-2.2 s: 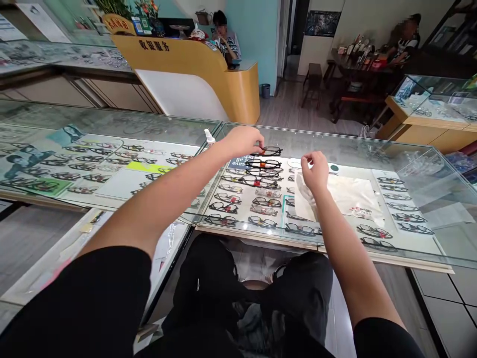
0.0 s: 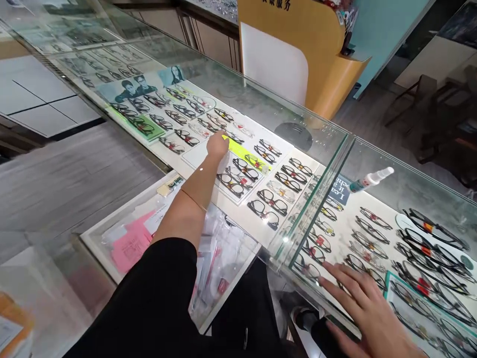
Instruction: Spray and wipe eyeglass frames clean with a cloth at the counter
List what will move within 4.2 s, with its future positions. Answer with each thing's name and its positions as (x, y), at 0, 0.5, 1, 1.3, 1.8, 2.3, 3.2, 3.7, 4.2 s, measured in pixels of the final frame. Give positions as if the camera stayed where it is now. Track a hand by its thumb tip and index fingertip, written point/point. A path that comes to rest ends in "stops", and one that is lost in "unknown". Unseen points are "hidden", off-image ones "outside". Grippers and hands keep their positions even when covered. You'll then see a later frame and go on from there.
thin dark-framed eyeglasses: (233, 137) (235, 135) (237, 130) (236, 155) (314, 224) hidden (444, 215) (434, 212) (434, 212)

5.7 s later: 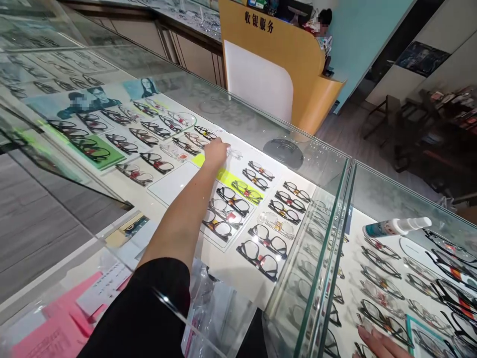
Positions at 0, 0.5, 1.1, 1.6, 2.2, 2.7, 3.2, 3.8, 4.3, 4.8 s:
clear-framed eyeglasses with red tag: (233, 153) (229, 152) (227, 154) (197, 250) outside outside (462, 229) (454, 228) stops
left hand: (225, 149)/(230, 147) (223, 148)/(226, 148) (219, 151)/(219, 153) (192, 238)/(186, 247) outside outside (456, 229)/(448, 221) outside unknown

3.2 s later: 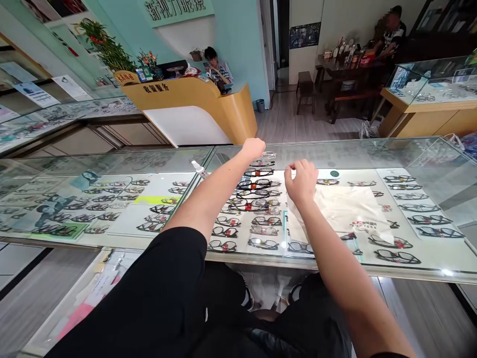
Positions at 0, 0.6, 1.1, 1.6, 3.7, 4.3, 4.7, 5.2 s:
black eyeglasses with red tag: (251, 206) (251, 206) (251, 206) (251, 206) (251, 206) (256, 207) (251, 186) (235, 176)
glass display case door: hidden hidden outside outside (100, 263) (97, 248) stops
left hand: (261, 157)/(261, 155) (205, 179)/(207, 178) outside outside (140, 241)/(87, 252) (251, 207)/(251, 205) (251, 194)/(249, 196) (237, 176)/(239, 181)
right hand: (290, 168)/(289, 171) (286, 174)/(285, 173) (290, 177)/(289, 177) (291, 180)/(290, 180) (284, 178)/(286, 181) (283, 177)/(284, 181) (283, 175)/(284, 180) (232, 183)/(242, 180)

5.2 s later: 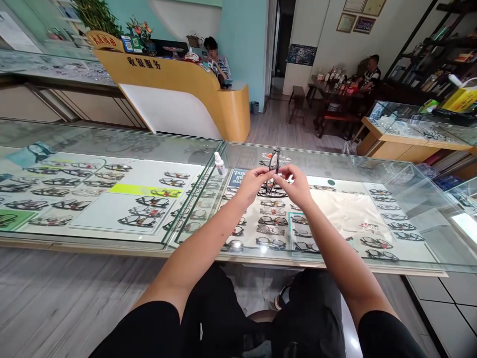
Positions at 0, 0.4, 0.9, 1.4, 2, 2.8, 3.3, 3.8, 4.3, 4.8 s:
black eyeglasses with red tag: (274, 171) (277, 173) (277, 171) (278, 172) (280, 171) (276, 171) (283, 173) (294, 170) (296, 169) (291, 171)
small white spray bottle: (220, 164) (220, 164) (220, 164) (220, 164) (220, 164) (220, 164) (220, 164) (219, 161) (223, 158) (247, 169)
left hand: (278, 171)/(272, 177) (280, 177)/(277, 179) (277, 177)/(272, 176) (277, 176)/(271, 177) (275, 171)/(271, 172) (278, 176)/(274, 173) (279, 178)/(277, 172) (227, 162)/(210, 150) (237, 159)/(226, 156) (234, 149)/(250, 176)
right hand: (273, 177)/(277, 176) (278, 177)/(278, 175) (288, 171)/(285, 170) (288, 174)/(288, 174) (288, 176)/(289, 179) (271, 186)/(278, 171) (276, 182)/(277, 172) (285, 176)/(283, 171) (290, 175)/(286, 170) (287, 176)/(279, 174)

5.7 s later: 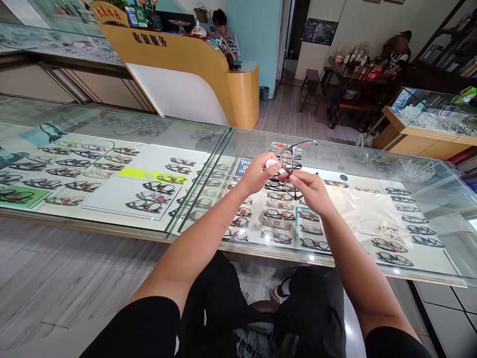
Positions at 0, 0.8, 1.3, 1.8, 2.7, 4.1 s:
black eyeglasses with red tag: (291, 171) (305, 163) (304, 166) (293, 178) (306, 169) (439, 223)
small white spray bottle: (271, 165) (281, 178) (268, 163) (268, 165) (280, 178) (238, 148)
left hand: (283, 163)/(275, 170) (294, 181)/(287, 181) (286, 168)/(270, 159) (289, 174)/(265, 156) (297, 191)/(276, 172) (249, 154)/(230, 145)
right hand: (289, 177)/(280, 181) (305, 166)/(291, 166) (304, 167)/(290, 170) (296, 179)/(280, 186) (309, 166)/(291, 166) (446, 228)/(418, 223)

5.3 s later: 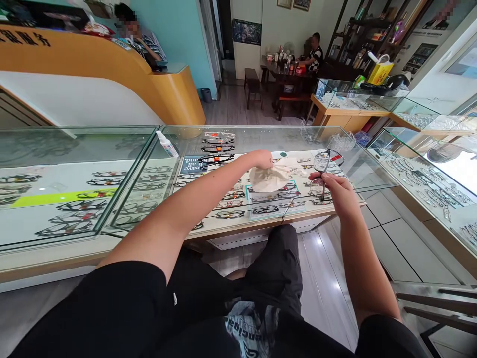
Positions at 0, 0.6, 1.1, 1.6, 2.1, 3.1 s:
black eyeglasses with red tag: (324, 174) (287, 174) (257, 175) (229, 147) (217, 124) (221, 133)
cream cleaning cloth: (268, 177) (218, 188) (173, 179) (157, 162) (167, 146) (174, 133)
left hand: (271, 170)/(267, 171) (217, 174)/(208, 176) (181, 153)/(183, 161) (170, 131)/(168, 142) (176, 126)/(171, 135) (182, 128)/(190, 127)
right hand: (321, 174)/(312, 179) (285, 174)/(278, 180) (256, 173)/(250, 181) (227, 146)/(223, 154) (215, 122)/(211, 131) (220, 132)/(215, 137)

